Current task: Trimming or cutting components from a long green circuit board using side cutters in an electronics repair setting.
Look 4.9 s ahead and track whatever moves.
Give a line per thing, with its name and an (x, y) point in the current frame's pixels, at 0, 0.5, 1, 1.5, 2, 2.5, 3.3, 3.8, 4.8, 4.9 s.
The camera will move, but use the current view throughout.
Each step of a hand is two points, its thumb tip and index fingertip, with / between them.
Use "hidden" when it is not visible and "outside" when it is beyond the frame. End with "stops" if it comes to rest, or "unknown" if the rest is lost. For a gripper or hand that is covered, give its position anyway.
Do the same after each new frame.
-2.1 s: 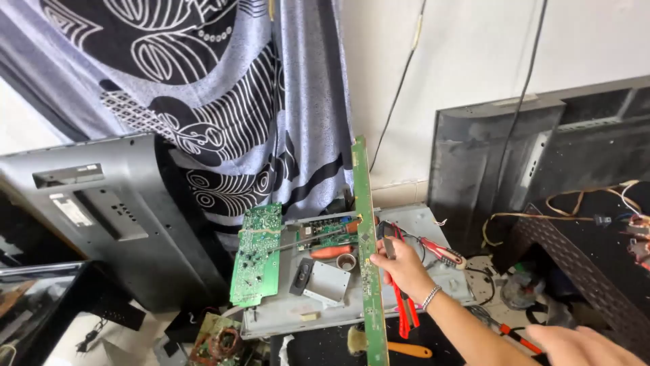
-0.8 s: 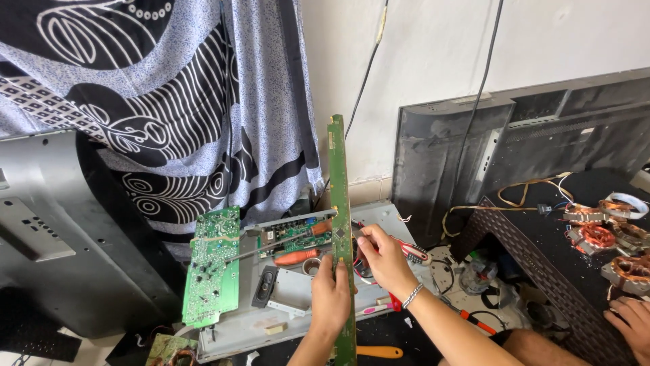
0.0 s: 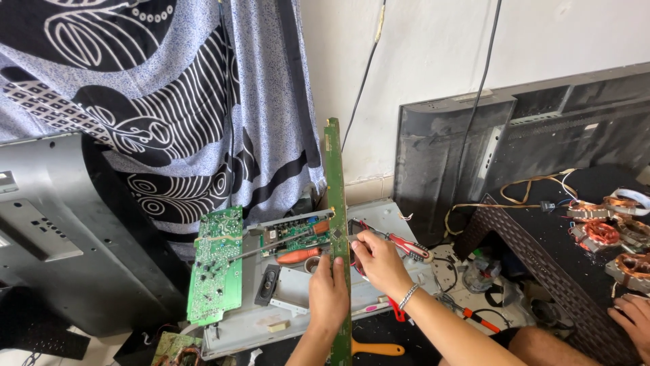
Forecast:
red-handled side cutters: (384, 289) (384, 294) (386, 298) (384, 298) (384, 302) (382, 302) (381, 303) (379, 302) (385, 292) (386, 290)
right hand: (356, 245)/(355, 249) (353, 248)/(352, 253) (352, 251)/(354, 259) (352, 249)/(351, 255) (350, 252)/(352, 262) (349, 254)/(350, 264) (347, 252)/(352, 263) stops

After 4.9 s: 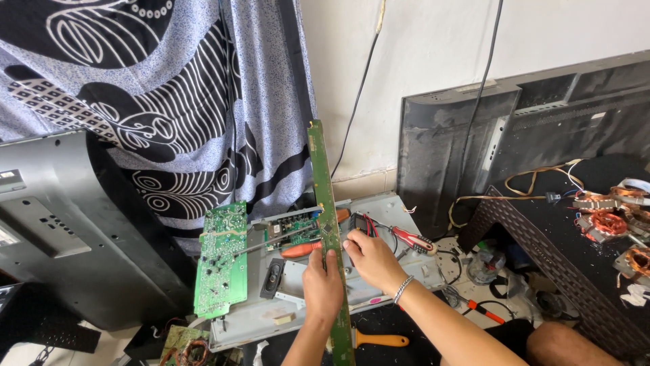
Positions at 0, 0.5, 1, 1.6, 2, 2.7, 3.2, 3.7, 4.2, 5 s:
red-handled side cutters: (386, 283) (380, 274) (380, 266) (380, 263) (380, 264) (378, 264) (382, 292) (381, 298) (380, 288) (381, 288)
right hand: (348, 244)/(350, 251) (342, 248)/(349, 256) (356, 242)/(359, 242) (353, 240)/(352, 236) (352, 239)/(352, 240) (349, 238)/(351, 241) (343, 248)/(346, 253) stops

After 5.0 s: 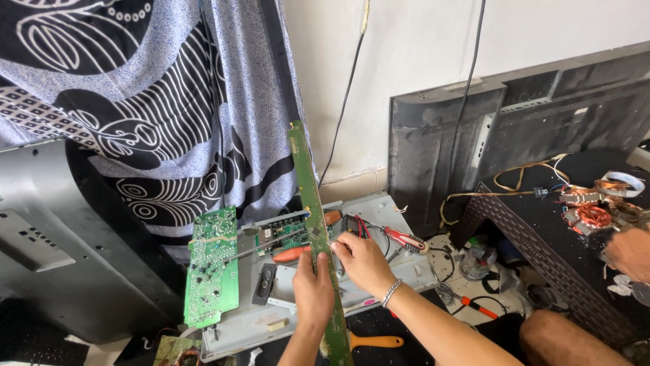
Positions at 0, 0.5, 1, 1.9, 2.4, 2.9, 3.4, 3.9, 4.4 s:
red-handled side cutters: (375, 285) (370, 278) (371, 280) (368, 276) (372, 261) (390, 253) (391, 252) (392, 254) (387, 250)
right hand: (335, 244)/(340, 253) (334, 244)/(340, 251) (335, 248)/(340, 255) (335, 243)/(339, 246) (343, 242)/(338, 242) (336, 257)/(333, 251) (333, 256)/(330, 250) (331, 250)/(330, 246) (333, 257)/(331, 251)

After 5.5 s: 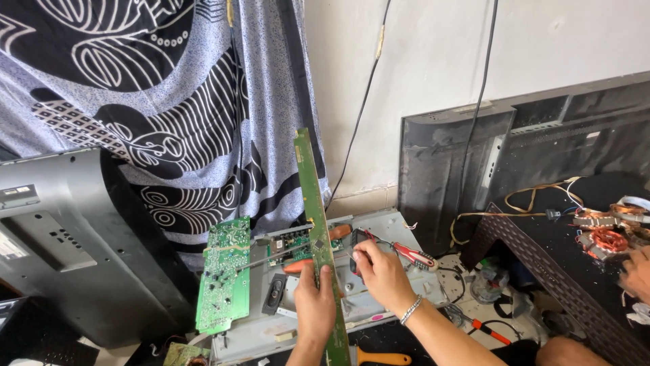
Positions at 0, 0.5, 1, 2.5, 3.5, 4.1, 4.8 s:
red-handled side cutters: (379, 280) (376, 292) (380, 302) (377, 317) (394, 282) (396, 283) (400, 281)
right hand: (355, 255)/(356, 253) (347, 264)/(348, 265) stops

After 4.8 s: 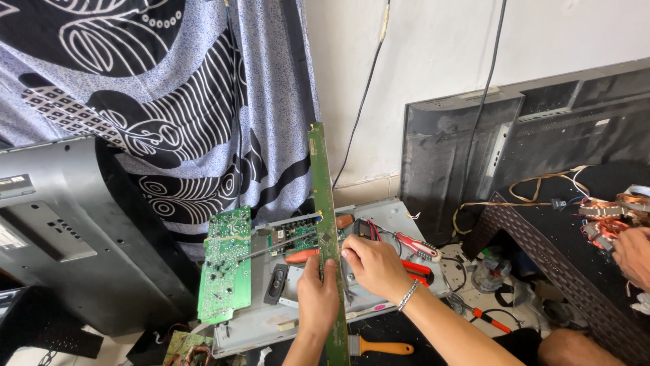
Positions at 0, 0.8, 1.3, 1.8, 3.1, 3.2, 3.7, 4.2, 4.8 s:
long green circuit board: (328, 244) (326, 244) (314, 238) (310, 237) (324, 243) (326, 240) (327, 245) (328, 245) (331, 251)
red-handled side cutters: (402, 269) (400, 271) (388, 275) (372, 281) (399, 262) (399, 261) (391, 260) (393, 259) (387, 255)
left hand: (330, 264)/(331, 265) (328, 263)/(329, 267) (319, 259)/(324, 261) (324, 256)/(320, 256) (318, 260)/(323, 261) (319, 260)/(324, 259) (321, 262)/(323, 260) (322, 262)/(324, 260) (323, 266)/(326, 265)
right hand: (348, 250)/(350, 252) (345, 253)/(347, 255) (366, 240)/(363, 244) (357, 260)/(358, 261) (353, 261)/(356, 258) (356, 259)/(357, 256) (355, 246)/(364, 251) (350, 247)/(361, 254) (361, 237)/(369, 243)

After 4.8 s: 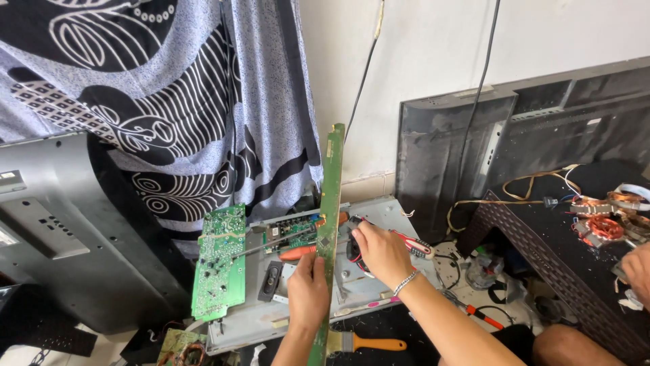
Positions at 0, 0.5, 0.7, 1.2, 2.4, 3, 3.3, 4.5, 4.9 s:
red-handled side cutters: (381, 250) (382, 248) (380, 251) (385, 259) (402, 280) (384, 315) (377, 317) (375, 305) (376, 299)
left hand: (318, 261)/(321, 260) (322, 272)/(321, 259) (322, 268)/(321, 257) (324, 270)/(310, 257) (296, 358)/(271, 341) outside/(278, 357) outside/(272, 349) outside outside
right hand: (356, 232)/(364, 238) (369, 236)/(370, 228) (365, 243)/(366, 237) (370, 245)/(369, 238) (392, 286)/(398, 285) (385, 328)/(381, 302) (384, 328)/(374, 300) (388, 320)/(379, 295) (388, 310)/(380, 287)

